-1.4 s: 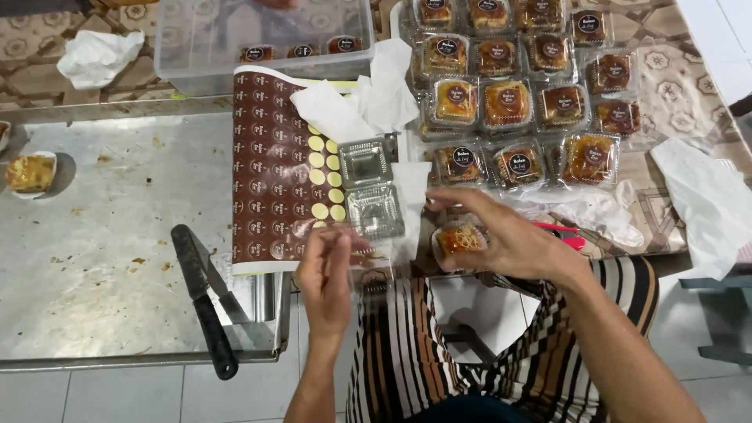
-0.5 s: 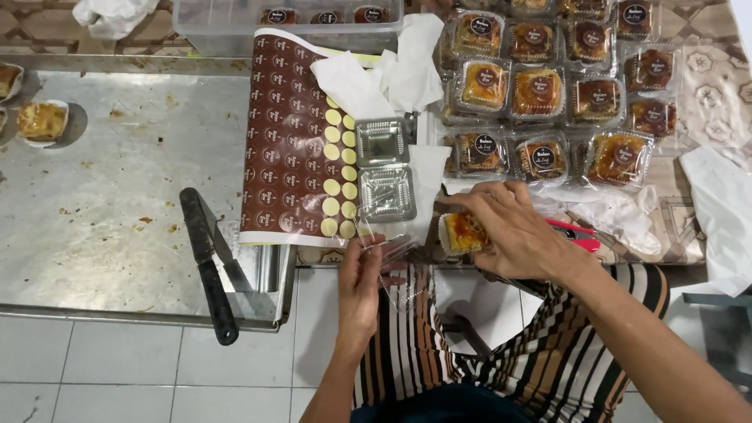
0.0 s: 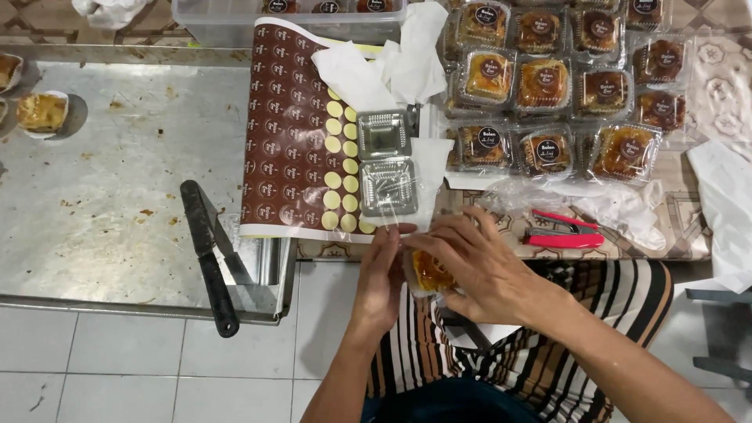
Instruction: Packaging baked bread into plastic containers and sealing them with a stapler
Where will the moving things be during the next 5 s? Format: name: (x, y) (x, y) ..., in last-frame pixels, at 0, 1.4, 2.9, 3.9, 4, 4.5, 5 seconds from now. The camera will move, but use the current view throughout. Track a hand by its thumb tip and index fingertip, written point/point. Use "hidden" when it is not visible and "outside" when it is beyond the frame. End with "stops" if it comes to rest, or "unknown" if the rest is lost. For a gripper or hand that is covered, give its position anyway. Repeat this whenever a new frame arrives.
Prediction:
cheese-topped bread in paper cup: (429, 270) (438, 247) (452, 236) (475, 251) stops
clear plastic clamshell container: (411, 258) (439, 248) (451, 239) (475, 252) stops
red stapler: (563, 230) (563, 230) (560, 238) (519, 288) (518, 289) (536, 299) (522, 315)
left hand: (391, 233)/(413, 228) (452, 270)/(426, 224) (463, 261)/(427, 213) (454, 269)/(439, 253) (455, 275)/(448, 271) (462, 274)/(462, 277) (463, 278)/(463, 281)
right hand: (451, 294)/(412, 247) (465, 258)/(464, 214) (542, 251)/(540, 210) (491, 266)/(500, 247) (492, 265)/(501, 248) (523, 266)/(520, 257) (517, 302)/(499, 280)

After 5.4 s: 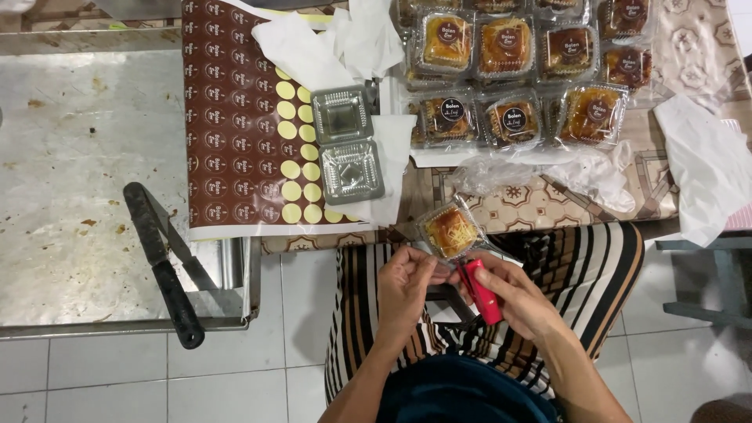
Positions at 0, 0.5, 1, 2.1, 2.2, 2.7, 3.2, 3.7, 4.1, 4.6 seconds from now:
cheese-topped bread in paper cup: (450, 231) (454, 233) (452, 234) (458, 235) (457, 240) (460, 241) (459, 227) (469, 214) (469, 211) (471, 204)
clear plastic clamshell container: (451, 233) (454, 234) (453, 235) (458, 236) (457, 241) (460, 243) (459, 228) (469, 215) (469, 212) (471, 205)
red stapler: (482, 290) (484, 292) (485, 292) (508, 263) (508, 264) (513, 261) (518, 250) (519, 265) (484, 276) (489, 268)
left hand: (434, 257)/(434, 265) (437, 260)/(437, 267) (438, 261)/(438, 268) (409, 243)/(422, 245) (415, 243)/(426, 243) (432, 253)/(433, 250) (436, 248)/(438, 249) (455, 241)/(460, 246) (462, 236)/(462, 244) (461, 231)/(463, 236)
right hand: (473, 267)/(459, 260) (475, 260)/(455, 273) (472, 261)/(460, 273) (484, 263)/(491, 237) (485, 264)/(491, 235) (489, 258)/(494, 229) (486, 250)/(499, 221) (493, 244)/(512, 224) (485, 254)/(480, 242) (485, 244)/(482, 236)

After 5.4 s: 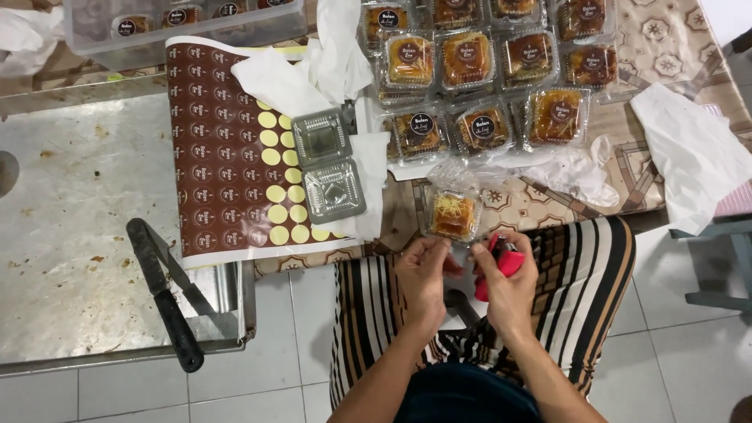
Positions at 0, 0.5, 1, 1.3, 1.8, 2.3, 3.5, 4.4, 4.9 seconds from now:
cheese-topped bread in paper cup: (452, 214) (457, 214) (453, 213) (454, 216) (455, 220) (456, 218) (419, 207) outside outside
clear plastic clamshell container: (452, 215) (457, 215) (453, 214) (454, 217) (455, 221) (456, 220) (419, 210) outside outside
red stapler: (501, 266) (501, 262) (505, 263) (481, 293) (475, 285) (469, 281) (573, 284) hidden hidden
left hand: (448, 242)/(450, 245) (452, 238)/(452, 244) (450, 239)/(450, 243) (452, 243)/(451, 249) (451, 247)/(450, 252) (453, 252)/(455, 250) (403, 233)/(401, 235) outside outside
right hand: (477, 247)/(493, 239) (477, 241)/(494, 229) (487, 239)/(495, 228) (474, 274)/(465, 261) (480, 265)/(457, 264) (473, 259)/(459, 246) (573, 264)/(531, 254) unknown

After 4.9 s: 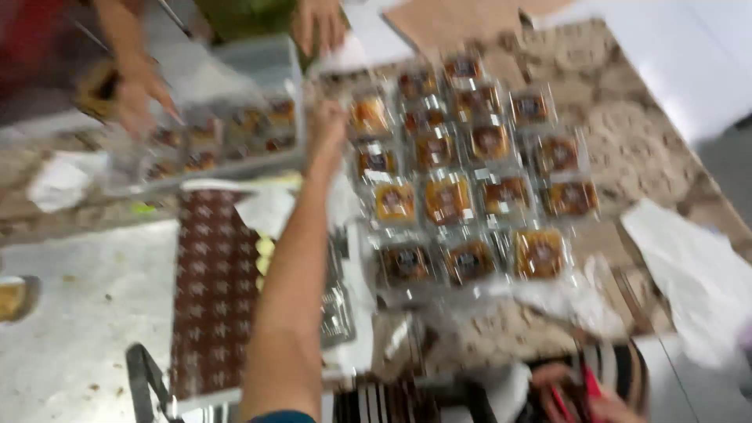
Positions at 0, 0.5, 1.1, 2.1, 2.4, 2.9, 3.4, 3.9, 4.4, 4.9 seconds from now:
cheese-topped bread in paper cup: (368, 115) (392, 324) (412, 359) (405, 360) stops
clear plastic clamshell container: (368, 115) (391, 327) (410, 363) (401, 363) stops
red stapler: hidden (495, 344) (520, 328) stops
brown sticker sheet: (220, 288) (220, 288) (220, 288) (237, 283) (241, 279) (234, 282) (228, 289) (231, 282) (229, 281) (241, 272)
left hand: (344, 118)/(347, 118) (355, 302)/(355, 311) (392, 371)/(386, 363) (257, 350)/(268, 326) (262, 343)/(275, 317) (276, 347)/(282, 313) (290, 361)/(279, 313) (256, 334)/(272, 314) (252, 337)/(272, 318) (260, 335)/(278, 316)

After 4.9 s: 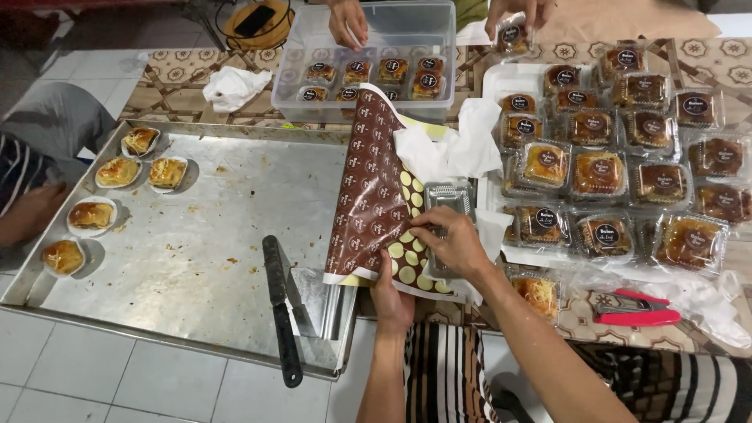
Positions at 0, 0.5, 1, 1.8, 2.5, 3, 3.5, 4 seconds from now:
cheese-topped bread in paper cup: (537, 295) (537, 295) (537, 295) (537, 295) (537, 292) (533, 285) (536, 295) (553, 300)
clear plastic clamshell container: (537, 295) (537, 295) (537, 295) (537, 295) (536, 291) (531, 284) (537, 295) (555, 301)
round brown label sticker: (411, 228) (415, 224) (480, 221) (548, 296) (538, 297) hidden hidden hidden
left hand: (379, 253)/(390, 245) (376, 258)/(388, 251) (395, 254)/(392, 245) (472, 312)/(467, 300) (518, 324)/(528, 290) (528, 323)/(538, 291) (552, 341)/(558, 283) (573, 331)/(558, 275)
right hand: (414, 235)/(411, 228) (417, 233)/(411, 228) (483, 223)/(481, 215) (562, 309)/(560, 299) (549, 304)/(544, 295) (552, 300)/(547, 293) (656, 343)/(656, 333) (722, 377)/(733, 367)

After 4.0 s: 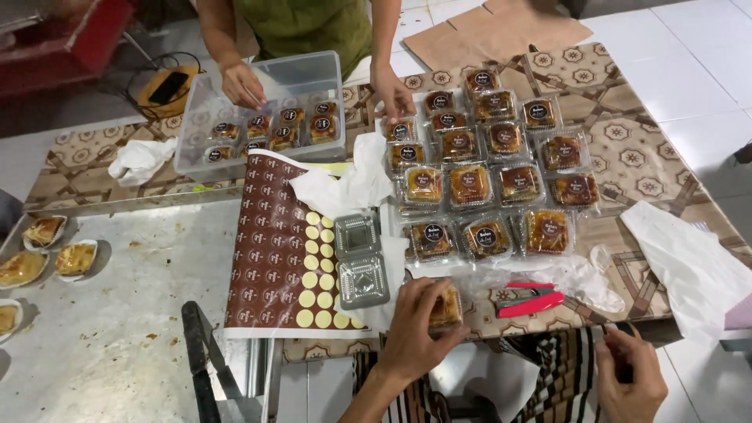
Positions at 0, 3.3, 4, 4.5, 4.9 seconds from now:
cheese-topped bread in paper cup: (443, 307) hidden hidden (201, 150) (201, 150)
clear plastic clamshell container: (443, 308) hidden hidden (202, 151) (202, 151)
golden bread in paper cup: (75, 260) (80, 254) (443, 303) (441, 298) (439, 293)
left hand: (466, 331)/(449, 282) (106, 253)/(86, 250) (452, 327)/(434, 266) (361, 322)/(341, 292) (363, 323)/(344, 290)

